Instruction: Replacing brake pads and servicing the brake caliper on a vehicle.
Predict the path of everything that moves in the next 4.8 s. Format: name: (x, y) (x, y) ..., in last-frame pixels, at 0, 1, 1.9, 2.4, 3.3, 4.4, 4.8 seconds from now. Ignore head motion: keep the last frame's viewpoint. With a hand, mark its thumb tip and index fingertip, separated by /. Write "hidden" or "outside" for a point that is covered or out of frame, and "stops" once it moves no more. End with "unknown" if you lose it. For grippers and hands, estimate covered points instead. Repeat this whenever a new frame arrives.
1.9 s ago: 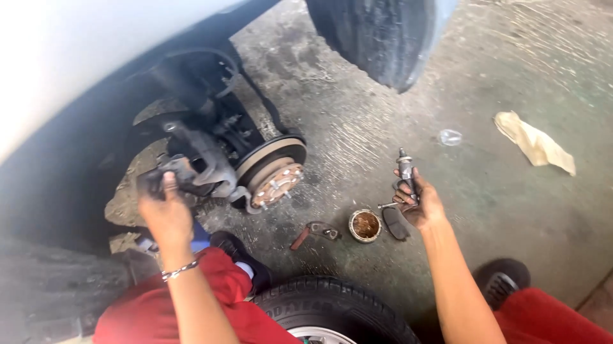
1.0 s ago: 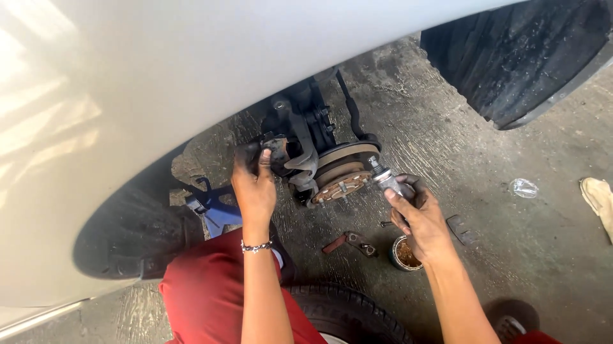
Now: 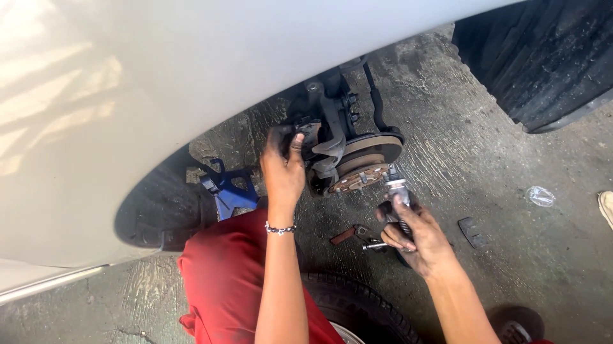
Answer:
threaded piston compressor tool with T-handle: (399, 201) (379, 214) (372, 225) (379, 223) (486, 241) (477, 257) (481, 258)
worn brake pad with rusty gray backing: (301, 137) (305, 135) (310, 135) (311, 137) (309, 141) (320, 131) (316, 129)
left hand: (299, 134)/(292, 130) (301, 135)/(296, 131) (311, 139)/(303, 136) (306, 136)/(298, 130) (313, 137)/(298, 136) (329, 130)/(305, 133) (321, 134)/(300, 134)
right hand: (401, 197)/(385, 201) (385, 206)/(375, 212) (373, 212)/(364, 223) (382, 209)/(367, 216) (486, 223)/(483, 235) (457, 232)/(478, 221) (461, 238)/(465, 224)

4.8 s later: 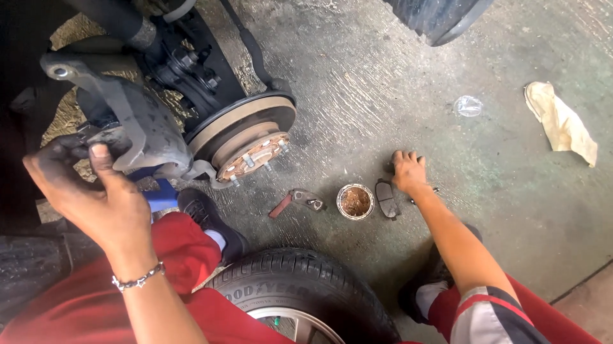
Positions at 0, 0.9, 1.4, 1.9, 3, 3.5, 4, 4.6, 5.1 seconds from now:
threaded piston compressor tool with T-handle: (418, 191) (414, 187) (417, 180) (402, 196) (329, 220) (318, 239) (319, 246) (318, 267) (314, 248)
worn brake pad with rusty gray backing: (99, 140) (103, 137) (97, 144) (291, 269) (294, 275) (291, 285) (295, 283) (288, 340) (279, 320)
flat dark metal compressor plate: (392, 165) (392, 165) (401, 172) (381, 188) (294, 247) (281, 254) (289, 264) (299, 314) (274, 275)
left hand: (103, 148)/(81, 152) (112, 157)/(70, 151) (92, 158)/(71, 152) (277, 256)/(274, 238) (289, 267)/(290, 243) (284, 271)/(285, 244) (290, 278)/(290, 253) (291, 321)/(303, 297) (279, 307)/(281, 245)
right hand: (396, 176)/(398, 159) (404, 188)/(414, 165) (410, 181)/(424, 173) (385, 193)/(374, 178) (328, 231)/(334, 186) (319, 239)/(322, 218) (321, 230)/(316, 221) (336, 270)/(311, 230) (315, 260)/(327, 207)

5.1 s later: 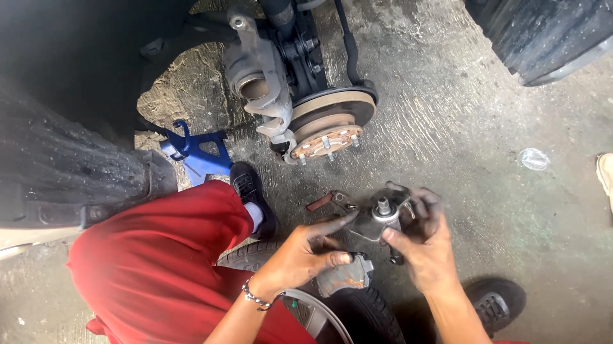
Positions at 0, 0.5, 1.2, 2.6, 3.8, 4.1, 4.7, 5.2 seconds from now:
threaded piston compressor tool with T-handle: (388, 225) (380, 218) (361, 205) (272, 146) (284, 152) (286, 157) (231, 143) (256, 142)
worn brake pad with rusty gray backing: (344, 274) (350, 273) (163, 133) (180, 101) (174, 111) (177, 119) (190, 116) (199, 108)
flat dark metal compressor plate: (372, 223) (382, 215) (359, 174) hidden hidden hidden hidden (245, 112)
left hand: (349, 262)/(355, 216) (351, 261)/(356, 216) (185, 117)/(174, 98) (213, 98)/(209, 85) (213, 94)/(205, 82) (212, 102)/(204, 93) (214, 106)/(210, 96) (222, 104)/(215, 93)
right hand: (388, 234)/(407, 195) (364, 223)/(367, 200) (355, 173)/(346, 159) (234, 136)/(199, 77) (250, 126)/(240, 77) (252, 129)/(234, 78) (257, 147)/(245, 75) (249, 161)/(299, 97)

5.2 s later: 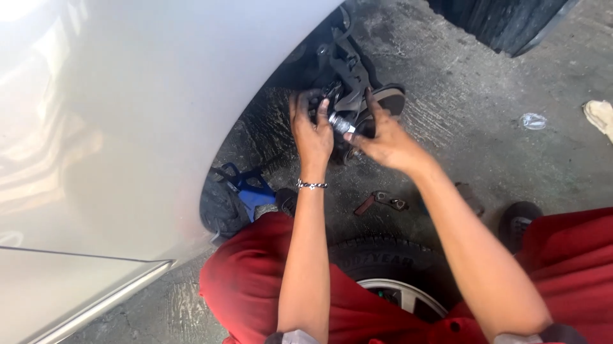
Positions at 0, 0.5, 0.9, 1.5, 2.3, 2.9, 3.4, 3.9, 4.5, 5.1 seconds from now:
threaded piston compressor tool with T-handle: (347, 128) (337, 120) (334, 118) (327, 122) (331, 117) (354, 112) (347, 125) (366, 130) (365, 132) (360, 130)
worn brake pad with rusty gray backing: (326, 97) (321, 103) (321, 99) (298, 170) (328, 186) (358, 219) stops
flat dark metal compressor plate: (335, 107) (332, 109) (330, 109) (324, 116) (324, 111) (344, 96) (335, 104) (345, 105) (335, 123) (330, 123)
left hand: (325, 101)/(318, 95) (319, 104)/(314, 97) (318, 101)/(312, 93) (297, 169)/(290, 163) (330, 183)/(329, 184) (349, 102)/(343, 87) (343, 103)/(344, 91) (346, 107)/(348, 94) (347, 124)/(333, 107) (340, 122)/(336, 115)
right hand: (345, 144)/(375, 86) (341, 126)/(353, 79) (335, 124)/(350, 81) (323, 130)/(342, 81) (328, 125)/(347, 79) (350, 128)/(365, 73) (351, 132)/(386, 90) (374, 123)/(376, 104) (371, 121)/(368, 115) (371, 145)/(378, 117)

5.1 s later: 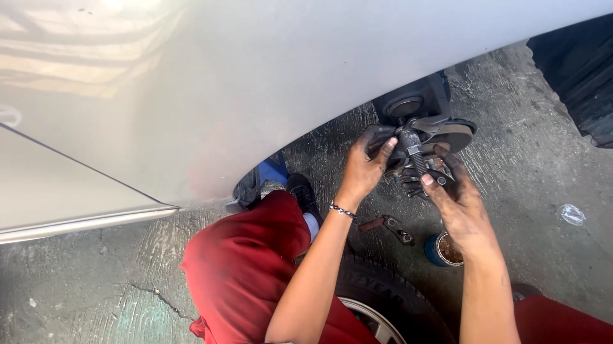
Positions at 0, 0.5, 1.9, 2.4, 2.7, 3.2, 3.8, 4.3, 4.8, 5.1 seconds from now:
threaded piston compressor tool with T-handle: (416, 158) (416, 158) (425, 161) (426, 160) (424, 159) (427, 165) (430, 163) (429, 171) (407, 160) (413, 163)
worn brake pad with rusty gray backing: (355, 239) (355, 239) (355, 239) (355, 239) (355, 239) (355, 239) (355, 239) (355, 239) (358, 220) (361, 203)
flat dark metal compressor plate: (385, 137) (383, 138) (393, 142) (394, 141) (395, 143) (398, 146) (398, 142) (348, 183) hidden hidden
left hand: (396, 141)/(394, 131) (396, 138)/(392, 130) (409, 141)/(401, 134) (414, 145)/(403, 130) (414, 145)/(403, 131) (416, 148)/(404, 135) (410, 146)/(401, 132) (357, 183)/(351, 185) (353, 230)/(343, 223) (356, 229)/(345, 223)
right hand: (423, 179)/(438, 151) (451, 184)/(427, 167) (465, 179)/(429, 175) (490, 174)/(478, 157) (433, 191)/(452, 160) (432, 184)/(444, 165) (427, 139)/(417, 155) (425, 144)/(412, 160) (407, 138)/(396, 154) (414, 138)/(403, 157)

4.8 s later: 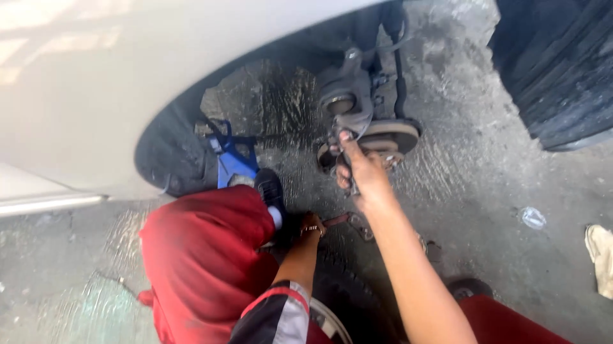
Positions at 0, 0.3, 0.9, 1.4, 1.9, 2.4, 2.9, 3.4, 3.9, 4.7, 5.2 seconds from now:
threaded piston compressor tool with T-handle: (346, 158) (351, 161) (363, 166) (363, 168) (363, 170) (358, 171) (356, 172) (355, 171) (351, 171) (337, 168) (352, 166)
worn brake pad with rusty gray backing: (315, 216) (311, 197) (299, 134) (337, 110) (344, 116) (342, 107) (336, 114) (333, 115) (317, 126) (309, 135) (310, 134)
left hand: (324, 228)/(316, 220) (327, 227)/(317, 220) (314, 140)/(295, 121) (351, 121)/(328, 88) (343, 120)/(338, 95) (344, 115)/(339, 85) (349, 119)/(341, 91) (336, 122)/(326, 96) (325, 131)/(319, 122) (327, 152)/(315, 130) (330, 148)/(317, 131)
right hand: (344, 137)/(337, 151) (350, 137)/(343, 155) (360, 143)/(349, 158) (359, 144)/(350, 158) (360, 144)/(349, 159) (352, 147)/(345, 159) (351, 146)/(342, 162) (350, 145)/(341, 160) (348, 146)/(340, 158) (350, 180)/(343, 162) (360, 167)/(353, 158)

